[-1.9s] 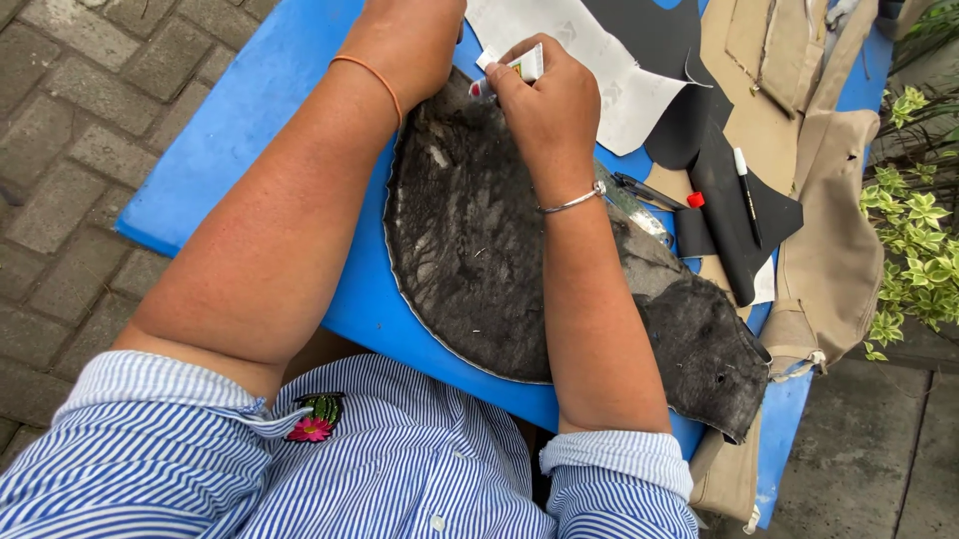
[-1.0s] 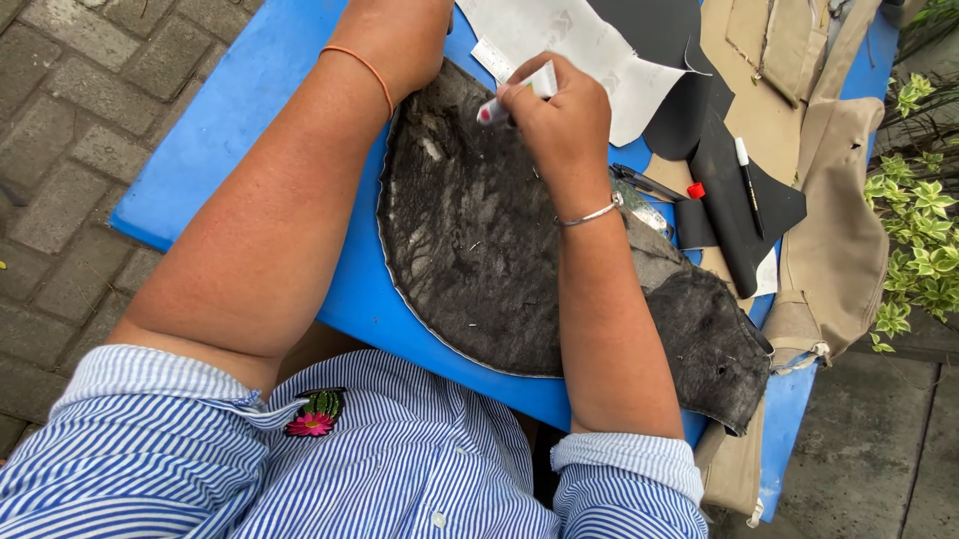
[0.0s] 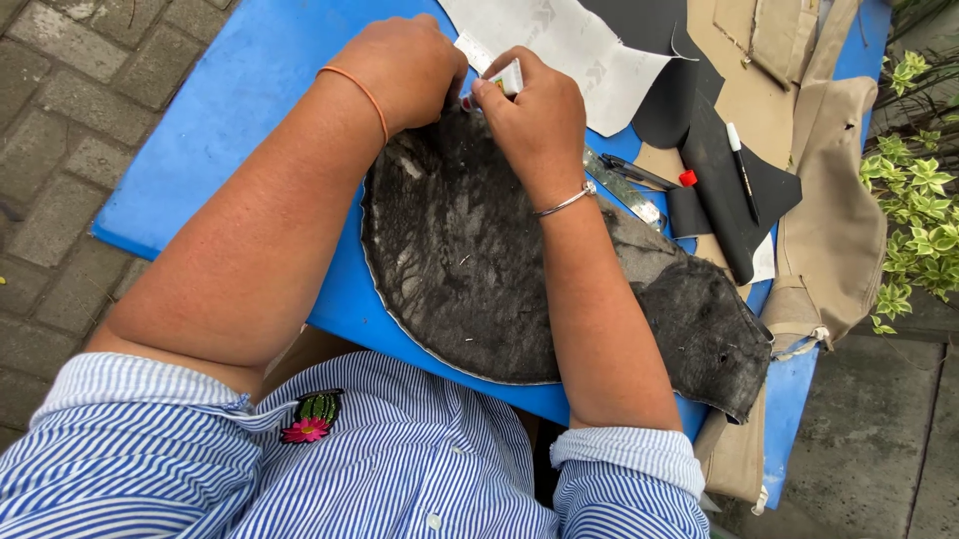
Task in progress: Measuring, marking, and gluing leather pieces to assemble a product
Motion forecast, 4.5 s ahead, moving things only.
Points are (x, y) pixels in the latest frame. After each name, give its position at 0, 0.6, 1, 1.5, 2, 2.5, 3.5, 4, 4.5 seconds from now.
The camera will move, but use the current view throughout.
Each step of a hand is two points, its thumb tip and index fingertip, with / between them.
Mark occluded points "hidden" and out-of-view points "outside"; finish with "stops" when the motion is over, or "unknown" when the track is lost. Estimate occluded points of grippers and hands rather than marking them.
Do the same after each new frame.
small white glue tube: (499, 82) (521, 94) (523, 119) (526, 99) (536, 108) (540, 114) (577, 147) (587, 150) (589, 149)
large curved black leather panel: (509, 259) (510, 260) (512, 259) (513, 261) (514, 261) (515, 260) (526, 265) stops
left hand: (441, 96)/(452, 89) (427, 95)/(444, 88) (426, 99)/(448, 91) (420, 109)/(442, 99) (423, 115)/(440, 97) (424, 116)/(442, 94) (481, 137)/(511, 141) (483, 145)/(517, 161) (488, 152)/(524, 165)
right hand: (482, 87)/(490, 87) (517, 107)/(524, 110) (519, 130)/(520, 126) (514, 107)/(515, 104) (521, 108)/(529, 113) (526, 117)/(532, 118) (562, 146)/(570, 148) (570, 148)/(577, 150) (573, 148)/(580, 150)

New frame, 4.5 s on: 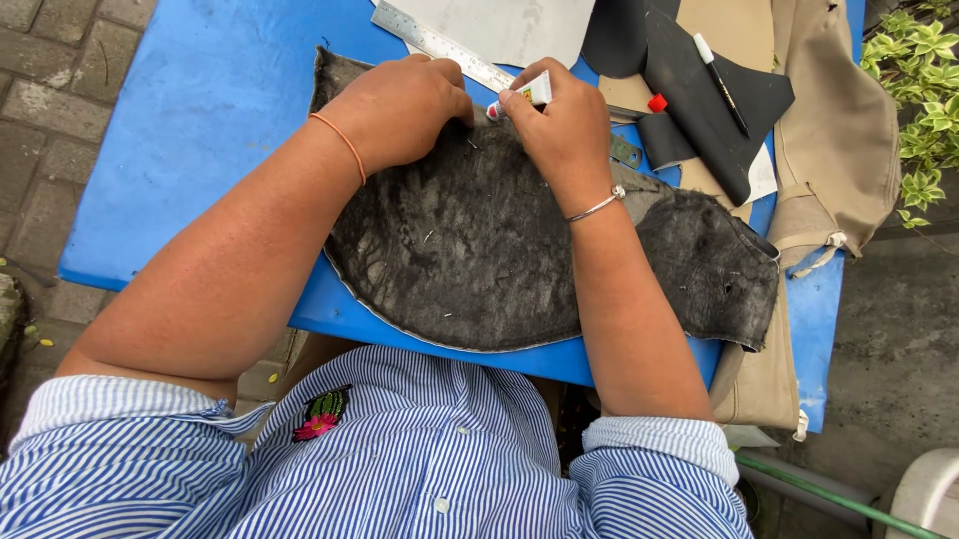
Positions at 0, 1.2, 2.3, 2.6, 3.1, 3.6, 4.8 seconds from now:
small white glue tube: (524, 94) (577, 138) (613, 153) (630, 153) (654, 156) (661, 157) (698, 178)
large curved black leather panel: (499, 232) (510, 240) (539, 234) (538, 233) stops
left hand: (426, 122)/(469, 127) (458, 128)/(470, 125) (508, 169)/(531, 154) (506, 171)/(532, 152) (502, 171)/(528, 153) (505, 169)/(531, 151) (408, 106)/(422, 70)
right hand: (507, 96)/(516, 97) (567, 139)/(570, 142) (598, 150)/(603, 152) (614, 153)/(619, 153) (645, 161)/(646, 162) (647, 157)/(651, 158) (696, 188)/(684, 167)

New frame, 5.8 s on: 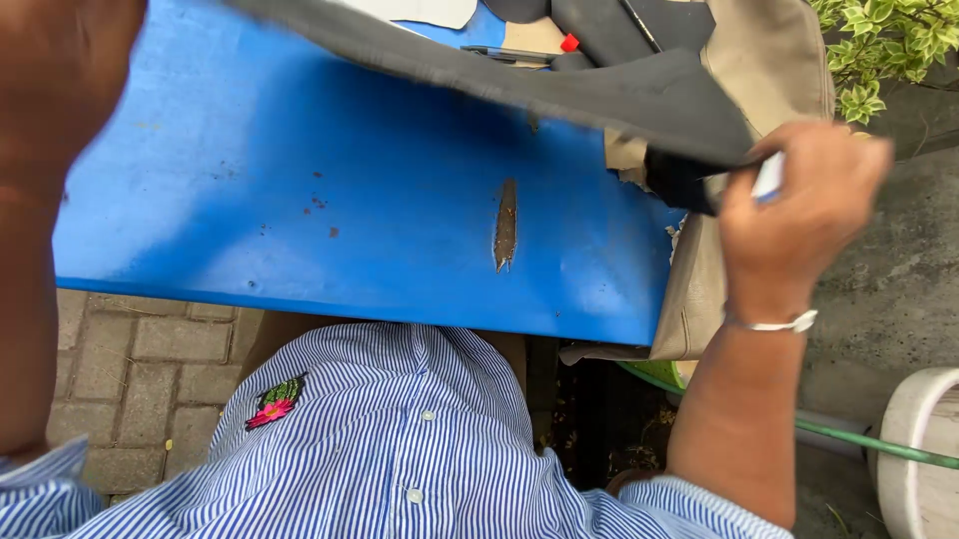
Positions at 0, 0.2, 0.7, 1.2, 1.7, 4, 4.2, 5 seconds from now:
small white glue tube: (769, 177) (635, 253) (650, 263) (670, 161) (696, 131) (789, 19) (690, 98) (696, 152)
large curved black leather panel: (509, 82) (431, 148) (406, 168) (418, 158) (417, 169) (403, 84) (425, 104) (421, 173)
left hand: (130, 11)/(171, 20) (207, 140)/(215, 159) (213, 152)/(216, 118) (298, 58)/(309, 29) (331, 149)/(322, 66) unknown
right hand: (753, 174)/(759, 158) (640, 247)/(633, 234) (626, 255)/(620, 250) (642, 178)/(638, 138) (678, 148)/(676, 104) (710, 34)/(763, 56) (651, 114)/(685, 116) (664, 157)/(695, 114)

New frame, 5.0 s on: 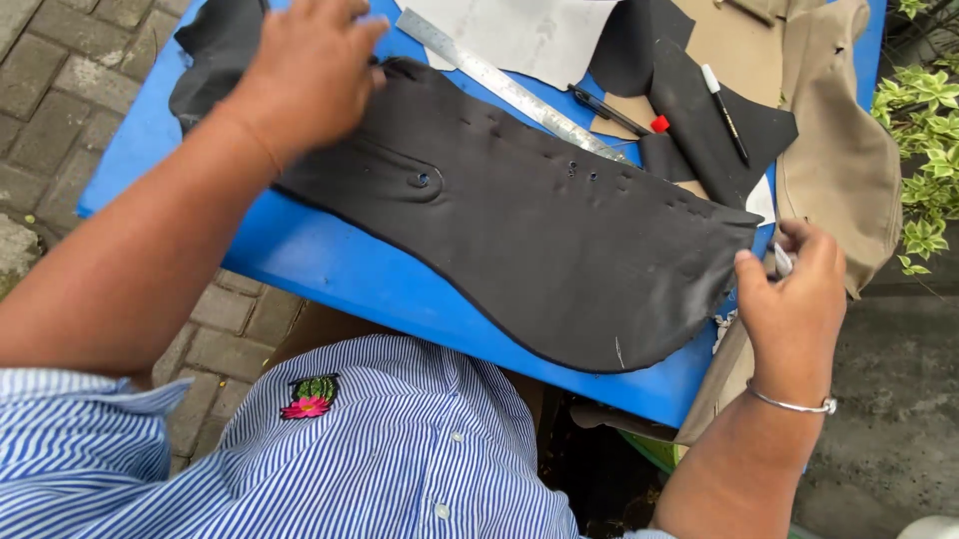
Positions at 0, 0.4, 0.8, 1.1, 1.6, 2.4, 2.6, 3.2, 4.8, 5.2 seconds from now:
small white glue tube: (781, 260) (445, 130) (421, 154) (431, 152) (471, 7) (411, 21) (403, 26) (406, 33) (420, 35) (430, 27)
large curved black leather panel: (509, 217) (511, 226) (528, 211) (532, 208) (501, 214) (479, 218) (472, 219) (474, 220) hidden (473, 219)
small black tuft of lining fluff: hidden (364, 37) (416, 10) (462, 6) stops
left hand: (378, 75)/(383, 18) (354, 36)/(359, 36) (401, 0)/(415, 3) unknown
right hand: (748, 258)/(786, 225) (426, 141)/(441, 93) (408, 155)/(424, 100) (439, 169)/(432, 122) outside/(460, 11) (387, 28)/(394, 20) (383, 37)/(387, 27) (387, 40)/(392, 30) (402, 43)/(407, 36) (413, 28)/(418, 19)

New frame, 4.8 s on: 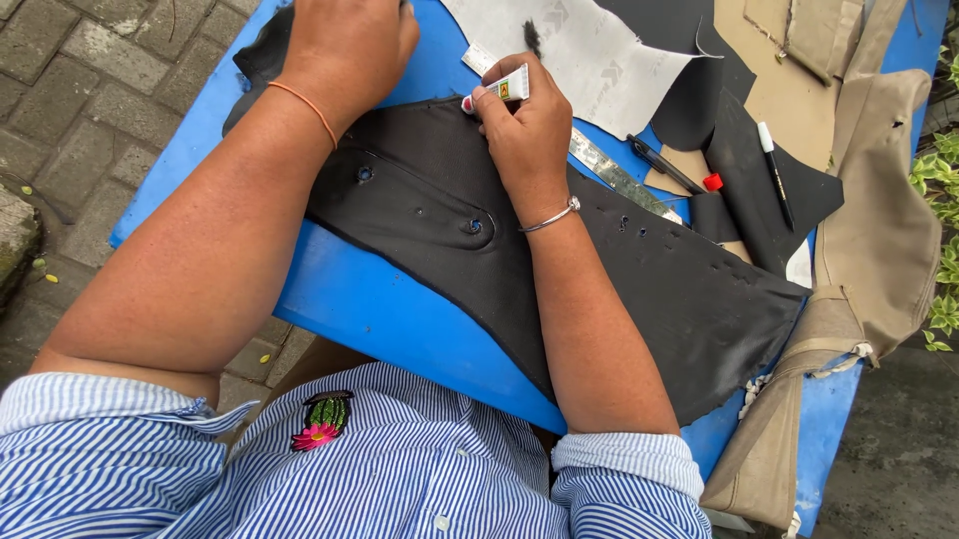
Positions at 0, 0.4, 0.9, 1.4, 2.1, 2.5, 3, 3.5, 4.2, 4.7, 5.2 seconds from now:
small white glue tube: (501, 88) (513, 82) (518, 84) (546, 84) (561, 126) (589, 139) (602, 138) (610, 167) (640, 176) (680, 204) (704, 219)
large curved black leather panel: hidden (519, 269) (522, 269) (525, 262) (527, 266) (530, 269) (532, 272) (536, 274) (550, 269) (546, 271) (569, 277)
right hand: (479, 94)/(487, 88) (494, 80)/(503, 73) (493, 91)/(504, 85) (522, 98)/(529, 87) (546, 138)/(550, 126) (580, 148)/(579, 143) (575, 148)/(593, 143) (589, 169)/(602, 167) (620, 187)/(629, 183) (663, 210)/(670, 206) (685, 221)/(695, 216)

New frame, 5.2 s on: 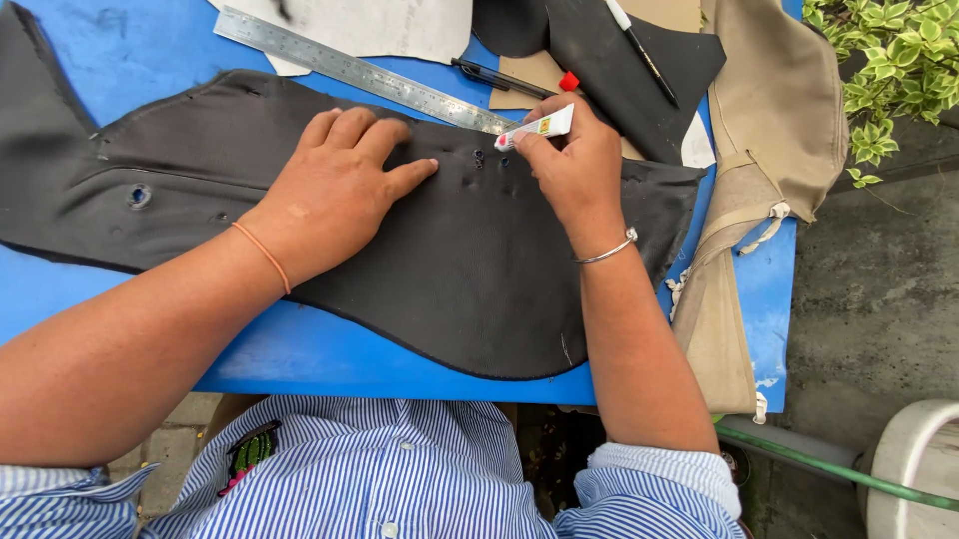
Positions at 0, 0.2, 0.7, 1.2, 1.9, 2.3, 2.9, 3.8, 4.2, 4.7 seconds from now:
small white glue tube: (539, 127) (547, 136) (582, 137) (602, 134) (626, 138) (631, 142) (654, 152) (661, 151) (687, 154) (703, 164)
right hand: (521, 137)/(529, 128) (529, 146)/(536, 137) (564, 146)/(572, 140) (589, 143)/(593, 137) (617, 152)/(617, 143) (614, 155)/(621, 148) (640, 168)/(642, 156) (646, 167)/(648, 158) (672, 174)/(677, 165) (685, 185)/(696, 174)

